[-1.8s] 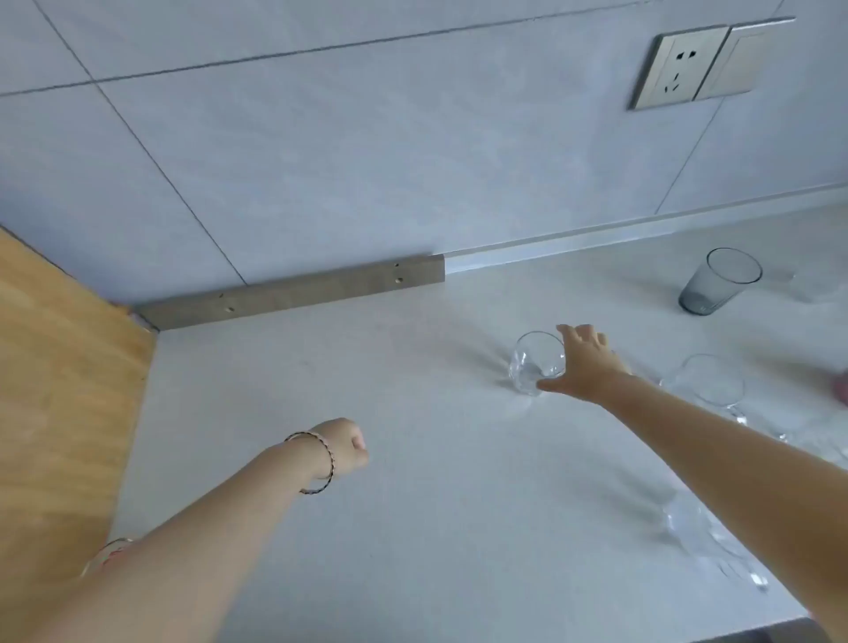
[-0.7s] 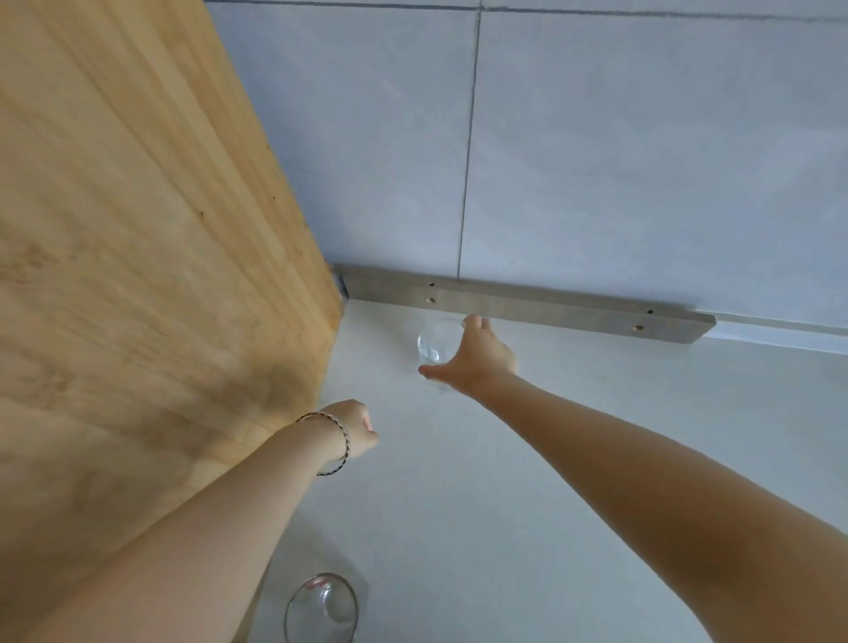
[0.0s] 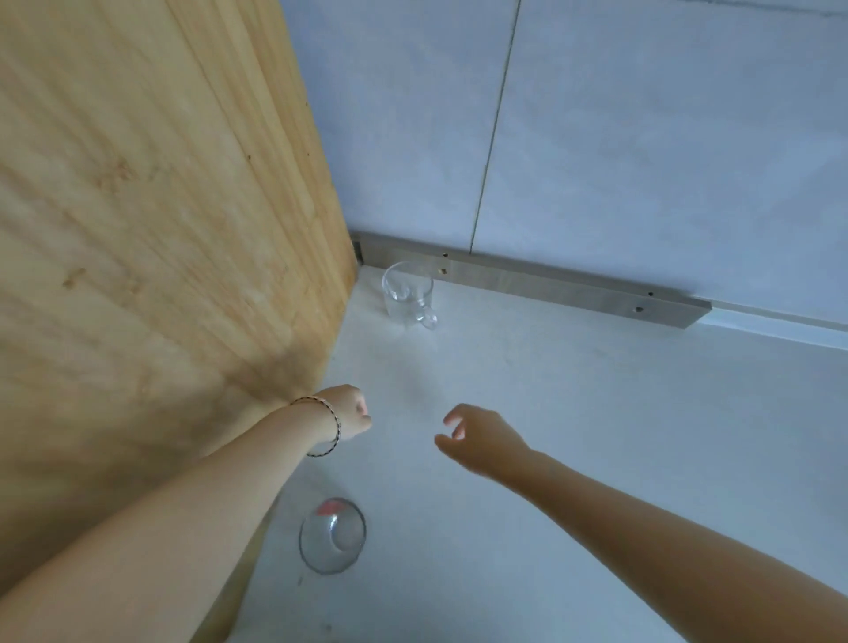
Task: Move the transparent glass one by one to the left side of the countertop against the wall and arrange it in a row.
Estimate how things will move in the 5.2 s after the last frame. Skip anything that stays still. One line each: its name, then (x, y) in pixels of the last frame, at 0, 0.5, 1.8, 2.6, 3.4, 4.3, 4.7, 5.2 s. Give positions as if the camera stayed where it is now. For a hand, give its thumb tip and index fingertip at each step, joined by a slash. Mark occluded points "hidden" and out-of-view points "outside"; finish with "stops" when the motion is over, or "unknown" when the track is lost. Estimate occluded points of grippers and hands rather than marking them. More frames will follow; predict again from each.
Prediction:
clear glass with red print: (333, 534) (358, 529) (376, 357) stops
clear glass mug: outside outside outside outside (500, 374) (492, 309) stops
left hand: (360, 415)/(357, 415) (336, 466)/(334, 471) (548, 497)/(546, 502) (738, 630)/(728, 632) (394, 475)/(394, 478) (470, 467)/(474, 468) (717, 546)/(698, 538) (823, 606)/(816, 611)
right hand: (435, 436)/(445, 420) (390, 536)/(365, 518) (736, 555)/(716, 541) outside (489, 390)/(505, 328) (607, 478)/(601, 460) outside outside

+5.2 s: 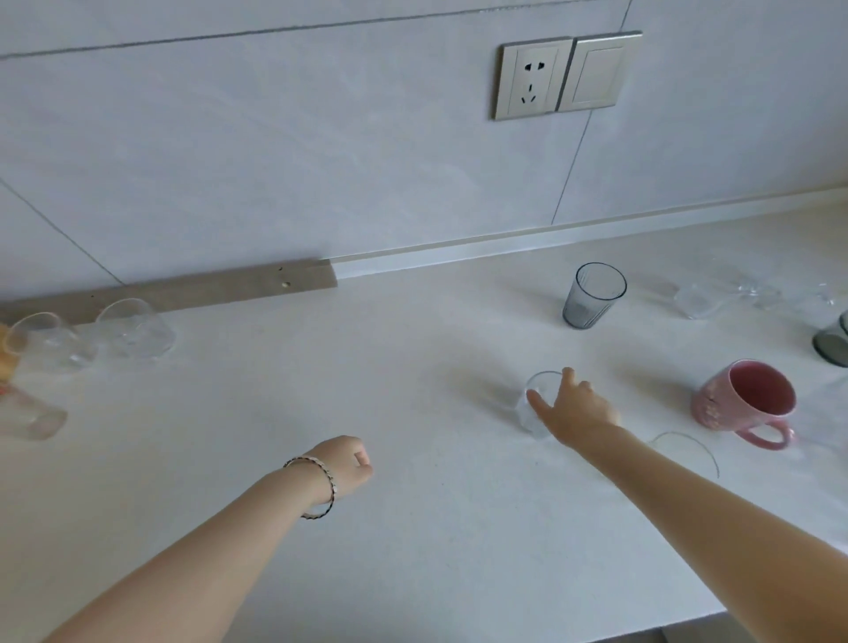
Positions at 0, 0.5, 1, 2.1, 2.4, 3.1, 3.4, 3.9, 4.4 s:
clear glass mug: (543, 402) (511, 401) (254, 321) (214, 318) stops
clear glass mug: (680, 460) (680, 460) (680, 460) (680, 460) (652, 470) (522, 405) (371, 359) (296, 301) (303, 303)
left hand: (366, 460)/(368, 466) (292, 468)/(296, 473) (133, 448)/(130, 453) (312, 423)/(317, 424) (447, 443)/(447, 448) (351, 464)/(354, 469) (248, 452)/(251, 457) (199, 412)/(205, 416) (249, 419)/(252, 424)
right hand: (531, 388)/(567, 373) (478, 409)/(519, 375) (228, 347)/(245, 294) (450, 414)/(446, 407) (613, 453)/(625, 411) (515, 428)/(529, 369) (357, 389)/(363, 331) (285, 322)/(290, 275) (374, 372)/(377, 351)

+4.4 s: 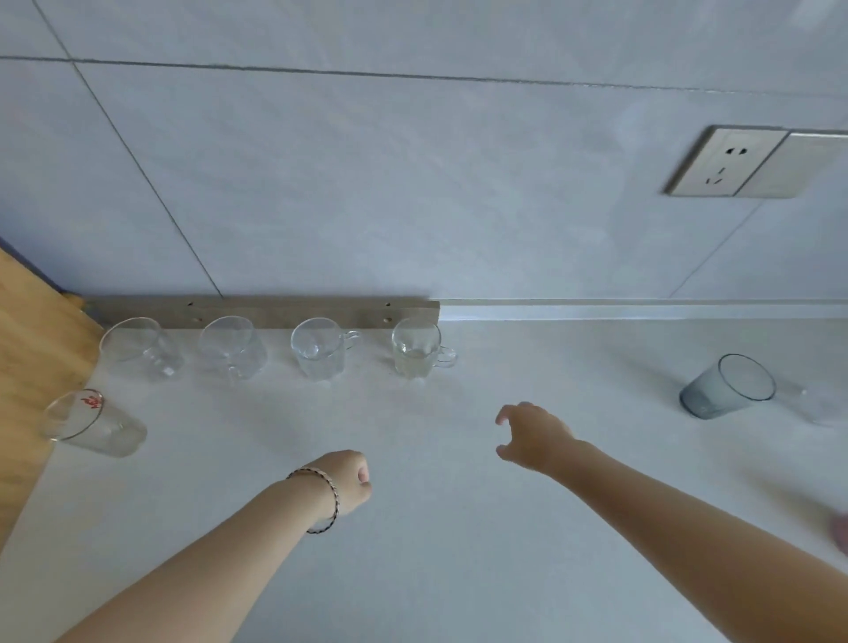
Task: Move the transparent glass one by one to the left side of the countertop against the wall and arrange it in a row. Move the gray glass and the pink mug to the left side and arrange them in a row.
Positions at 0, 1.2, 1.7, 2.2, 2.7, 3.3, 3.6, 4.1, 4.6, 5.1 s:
gray ribbed glass: (726, 386) (659, 396) (400, 465) (201, 418) (208, 417) stops
pink mug: (841, 534) (841, 534) (841, 534) (841, 534) (841, 534) (841, 534) (841, 534) outside (697, 508) (393, 442)
left hand: (364, 478)/(367, 483) (517, 507)/(513, 511) (277, 562)/(282, 565) (69, 588)/(52, 600) (129, 557)/(109, 564) (484, 525)/(487, 531) (667, 552)/(662, 556) (680, 546)/(689, 559) (530, 555)/(536, 563) (252, 572)/(257, 585)
right hand: (500, 443)/(497, 415) (677, 422)/(672, 365) (377, 495)/(395, 412) (150, 446)/(200, 384) (196, 466)/(256, 407) (659, 575)/(660, 553) outside outside (723, 552)/(725, 473) (371, 484)/(387, 408)

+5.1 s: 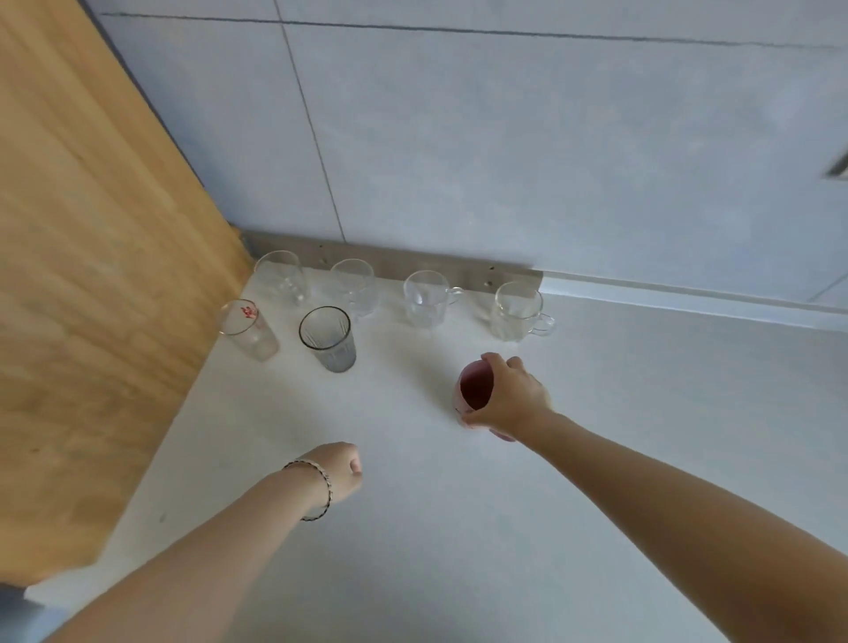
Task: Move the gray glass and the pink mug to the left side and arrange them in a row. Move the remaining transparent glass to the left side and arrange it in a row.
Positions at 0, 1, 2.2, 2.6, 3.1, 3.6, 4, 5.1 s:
pink mug: (478, 391) (399, 344) stops
clear glass mug: hidden hidden outside outside (611, 328) (603, 326) stops
left hand: (355, 466)/(358, 475) (461, 460)/(463, 464) (845, 568)/outside (658, 511)/(662, 519) (500, 436)/(503, 442) (517, 427)/(516, 435) (651, 473)/(651, 478) (839, 530)/(843, 536)
right hand: (462, 416)/(481, 356) (572, 513)/(576, 489) outside outside (610, 353)/(613, 300) (617, 379)/(637, 340) (815, 524)/(797, 506) outside

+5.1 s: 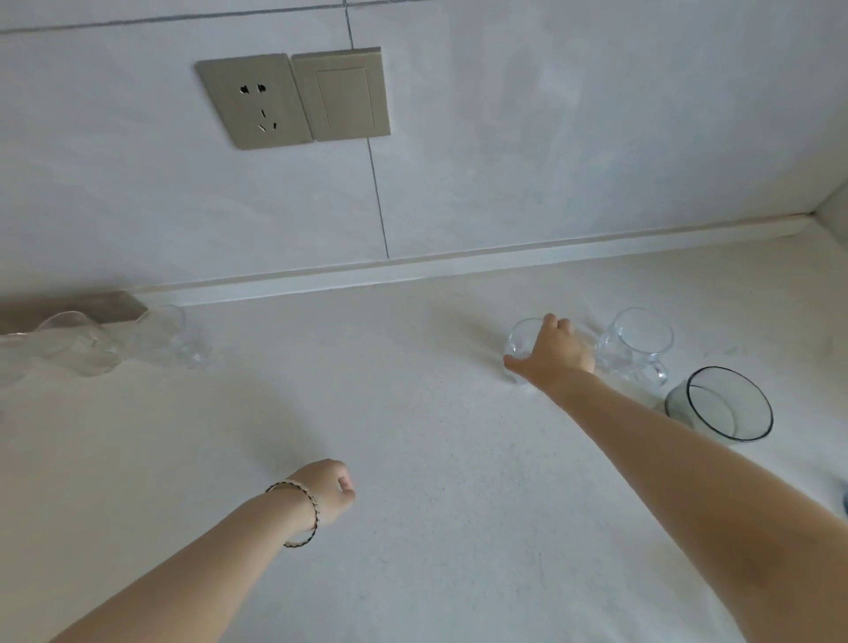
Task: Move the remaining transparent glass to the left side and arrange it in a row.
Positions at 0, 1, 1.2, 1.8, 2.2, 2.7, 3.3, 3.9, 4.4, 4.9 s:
clear glass mug: (529, 347) (50, 415) (32, 409) stops
clear glass mug: (635, 345) (635, 345) (635, 345) (635, 345) (635, 345) (626, 340) (532, 371) (187, 414) (138, 393) (138, 397)
left hand: (348, 482)/(351, 487) outside outside (26, 519)/(27, 526) (301, 473)/(309, 475) (424, 449)/(428, 456) (348, 468)/(350, 473) (15, 536)/(20, 539) outside (201, 500)/(195, 510)
right hand: (507, 357)/(549, 324) outside/(23, 389) outside (145, 467)/(159, 436) (451, 451)/(450, 436) (617, 354)/(650, 312) (522, 398)/(545, 339) (138, 449)/(182, 377) (88, 417)/(154, 365) (348, 519)/(370, 489)

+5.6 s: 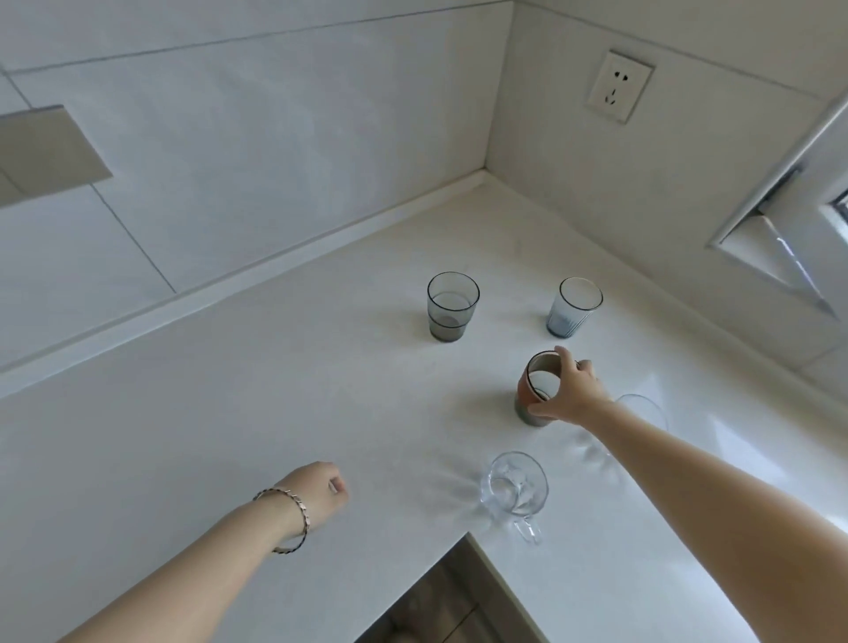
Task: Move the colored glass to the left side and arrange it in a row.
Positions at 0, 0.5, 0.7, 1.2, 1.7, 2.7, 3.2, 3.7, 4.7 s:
glass with brown sleeve: (542, 387) (344, 405) (143, 508) outside outside hidden hidden hidden hidden
clear glass mug: (513, 488) (513, 488) (513, 488) (513, 488) (513, 488) (513, 488) (513, 488) (513, 488) (449, 496)
left hand: (344, 482)/(343, 492) (189, 557)/(198, 565) outside outside unknown
right hand: (529, 411)/(555, 350) (327, 433)/(345, 362) (130, 548)/(142, 444) outside outside outside outside (521, 575)/(561, 519) (428, 543)/(435, 454)

